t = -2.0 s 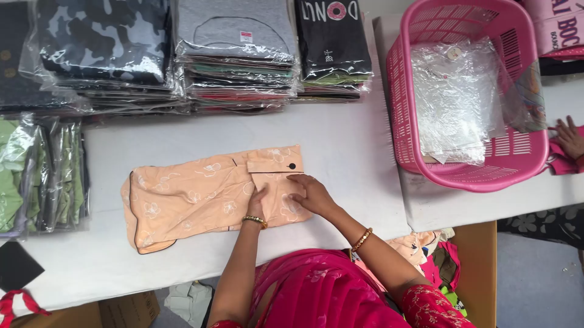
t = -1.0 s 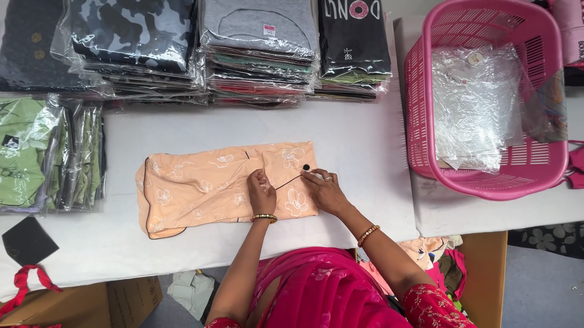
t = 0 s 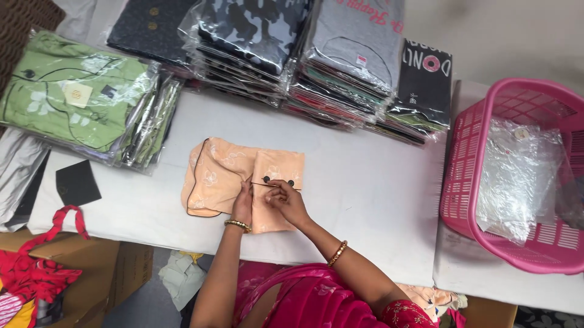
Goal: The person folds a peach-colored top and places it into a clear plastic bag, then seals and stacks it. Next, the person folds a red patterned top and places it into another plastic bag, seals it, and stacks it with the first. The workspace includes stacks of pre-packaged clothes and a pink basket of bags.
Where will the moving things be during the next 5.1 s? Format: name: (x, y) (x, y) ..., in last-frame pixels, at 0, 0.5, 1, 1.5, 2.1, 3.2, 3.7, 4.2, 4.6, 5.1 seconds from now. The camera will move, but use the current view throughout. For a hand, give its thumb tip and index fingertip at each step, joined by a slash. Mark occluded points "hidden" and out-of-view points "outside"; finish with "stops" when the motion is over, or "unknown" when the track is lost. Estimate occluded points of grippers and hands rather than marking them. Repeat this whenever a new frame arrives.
peach floral top: (245, 185) (249, 186) (233, 181) (230, 168) (269, 189) (279, 188) (280, 187) (281, 188) (283, 191) (270, 185)
left hand: (245, 182)/(261, 173) (270, 216)/(253, 204) (201, 200)/(195, 199) (201, 188)/(195, 186) (238, 241)/(257, 220) (244, 161)/(242, 154) (245, 165)/(242, 159) (240, 154)/(242, 156) (244, 159)/(247, 162) (251, 213)/(237, 203)
right hand: (269, 199)/(269, 182) (257, 171)/(242, 164) (209, 140)/(206, 136) (232, 132)/(223, 119) (322, 218)/(309, 210) (298, 145)/(298, 146) (301, 146)/(300, 139) (303, 142)/(302, 146) (303, 153)/(302, 153) (305, 195)/(308, 185)

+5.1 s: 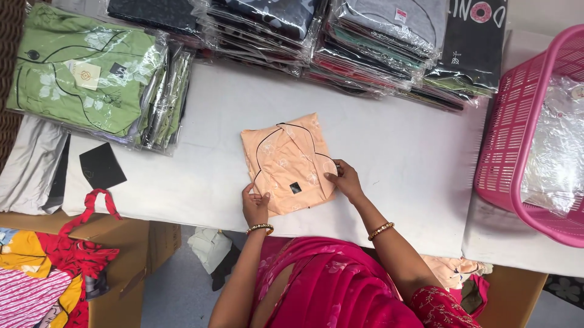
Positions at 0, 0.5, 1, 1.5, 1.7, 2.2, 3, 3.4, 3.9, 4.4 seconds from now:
peach floral top: (287, 164) (287, 171) (282, 170) (276, 166) (279, 164) (282, 158) (283, 156) (276, 162) stops
clear plastic bag: hidden hidden hidden hidden hidden (562, 146) outside outside (332, 200) (307, 189)
left hand: (269, 194)/(255, 184) (274, 200)/(252, 192) (265, 205)/(258, 203) (258, 206)/(255, 209) (264, 209)/(260, 212) (273, 205)/(266, 210) (274, 202)/(267, 207) (246, 183)/(236, 182) (261, 174)/(277, 172) (263, 181)/(262, 167)
right hand: (325, 174)/(328, 163) (320, 188)/(332, 171) (376, 174)/(379, 164) (542, 184)/(544, 183) (542, 173)/(542, 173) (551, 163)/(557, 164) outside outside (298, 209)/(295, 190) (361, 198)/(377, 182)

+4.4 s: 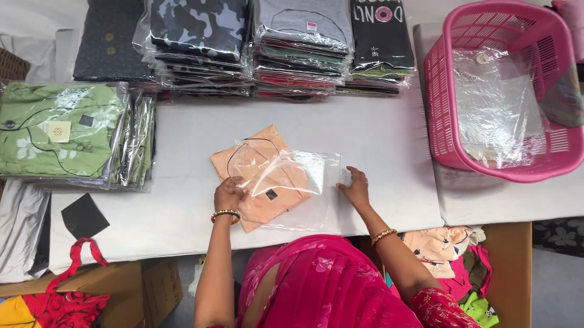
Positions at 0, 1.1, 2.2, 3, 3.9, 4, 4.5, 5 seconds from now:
peach floral top: (260, 178) (260, 178) (252, 176) (249, 163) (299, 194) (315, 199) (362, 173) (325, 196)
clear plastic bag: (287, 190) (247, 129) (259, 140) (260, 145) (259, 139) (260, 137) (259, 149) (260, 148)
left hand: (245, 192)/(242, 180) (210, 173)/(191, 163) (233, 196)/(234, 190) (265, 194)/(253, 177) (248, 164)/(224, 155) (254, 170)/(237, 153) (285, 195)/(285, 174) (285, 187)/(285, 180)
right hand: (338, 185)/(348, 168) (299, 175)/(294, 174) (284, 176)/(290, 167) (262, 198)/(266, 160) (334, 212)/(319, 197) (353, 215)/(338, 200) (399, 197)/(388, 180) (360, 216)/(343, 199)

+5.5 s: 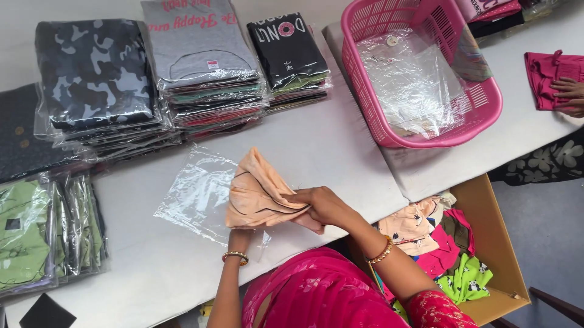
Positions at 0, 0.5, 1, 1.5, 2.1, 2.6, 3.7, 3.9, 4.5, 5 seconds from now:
peach floral top: (262, 193) (257, 197) (259, 194) (261, 193) (263, 194) (259, 196) (251, 199) stops
clear plastic bag: hidden hidden hidden hidden hidden (423, 85) (355, 65) (237, 140) (217, 193) (58, 200)
left hand: (252, 225)/(251, 221) (234, 214)/(233, 215) (244, 216)/(228, 216) (247, 215)/(232, 214) (248, 216)/(233, 215) (246, 217)/(231, 215) (232, 220)/(210, 216) (213, 215)/(220, 209) (206, 217)/(209, 214) (149, 228)/(153, 225)
right hand: (305, 207)/(284, 197) (309, 187)/(301, 167) (436, 110)/(452, 100) (445, 111)/(469, 91) (435, 111)/(458, 98) (427, 101)/(438, 90) (338, 129)/(336, 132) (268, 218)/(263, 217) (264, 243)/(260, 236) (284, 188)/(283, 172)

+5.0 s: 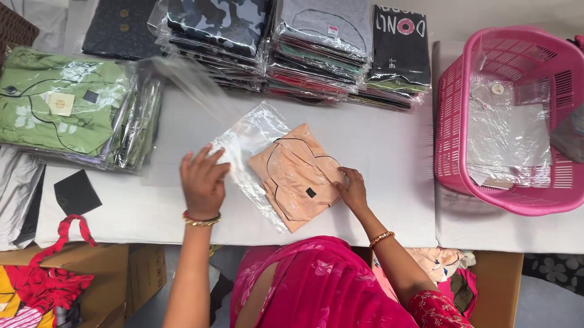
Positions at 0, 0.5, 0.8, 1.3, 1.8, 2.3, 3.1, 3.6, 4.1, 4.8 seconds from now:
peach floral top: (297, 177) (298, 176) (298, 178) (305, 180) (311, 177) (310, 178) (314, 168) (359, 151) (359, 158) (350, 165)
clear plastic bag: (187, 114) (217, 161) (216, 163) (216, 163) (216, 163) (216, 163) (217, 163) (212, 157) stops
left hand: (222, 169)/(227, 168) (210, 201)/(215, 196) (221, 199)/(222, 185) (283, 215)/(277, 204) (308, 210)/(285, 198) (311, 207)/(292, 197) (254, 214)/(255, 191) (245, 197)/(244, 190) (245, 193)/(242, 195) (247, 194)/(241, 197)
right hand: (335, 182)/(340, 168) (330, 175)/(340, 161) (327, 178)/(330, 166) (335, 181)/(338, 175) (347, 186)/(344, 172) (341, 178)/(342, 170) (337, 189)/(332, 166) (380, 178)/(380, 156) (379, 185)/(379, 163) (372, 190)/(371, 167)

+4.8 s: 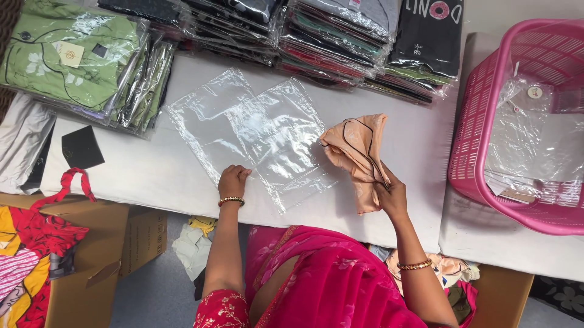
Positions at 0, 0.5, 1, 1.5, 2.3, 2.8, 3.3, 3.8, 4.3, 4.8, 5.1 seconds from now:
peach floral top: (359, 157) (339, 159) (335, 160) (332, 167) (289, 185) (298, 182) (296, 167) (298, 160) (303, 172) (309, 171) (314, 168)
clear plastic bag: (219, 130) (217, 132) (217, 133) (215, 136) (214, 146) (221, 135) (274, 146) (286, 146) (288, 147) (288, 145) (294, 142)
left hand: (251, 172)/(245, 174) (252, 172)/(245, 170) (256, 179)/(249, 165) (247, 177)/(249, 165) (251, 173)/(259, 153) (265, 179)/(282, 153) (298, 193)/(322, 168) (322, 210)/(336, 192) (287, 206)/(290, 185) (285, 208)/(287, 185) (284, 211)/(284, 187)
right hand: (378, 184)/(380, 160) (363, 186)/(364, 162) (360, 189)/(359, 165) (358, 192)/(356, 168) (315, 207)/(304, 188) (328, 196)/(317, 178) (324, 194)/(316, 172) (319, 192)/(318, 170) (344, 193)/(338, 176) (311, 184)/(319, 157) (311, 189)/(312, 164)

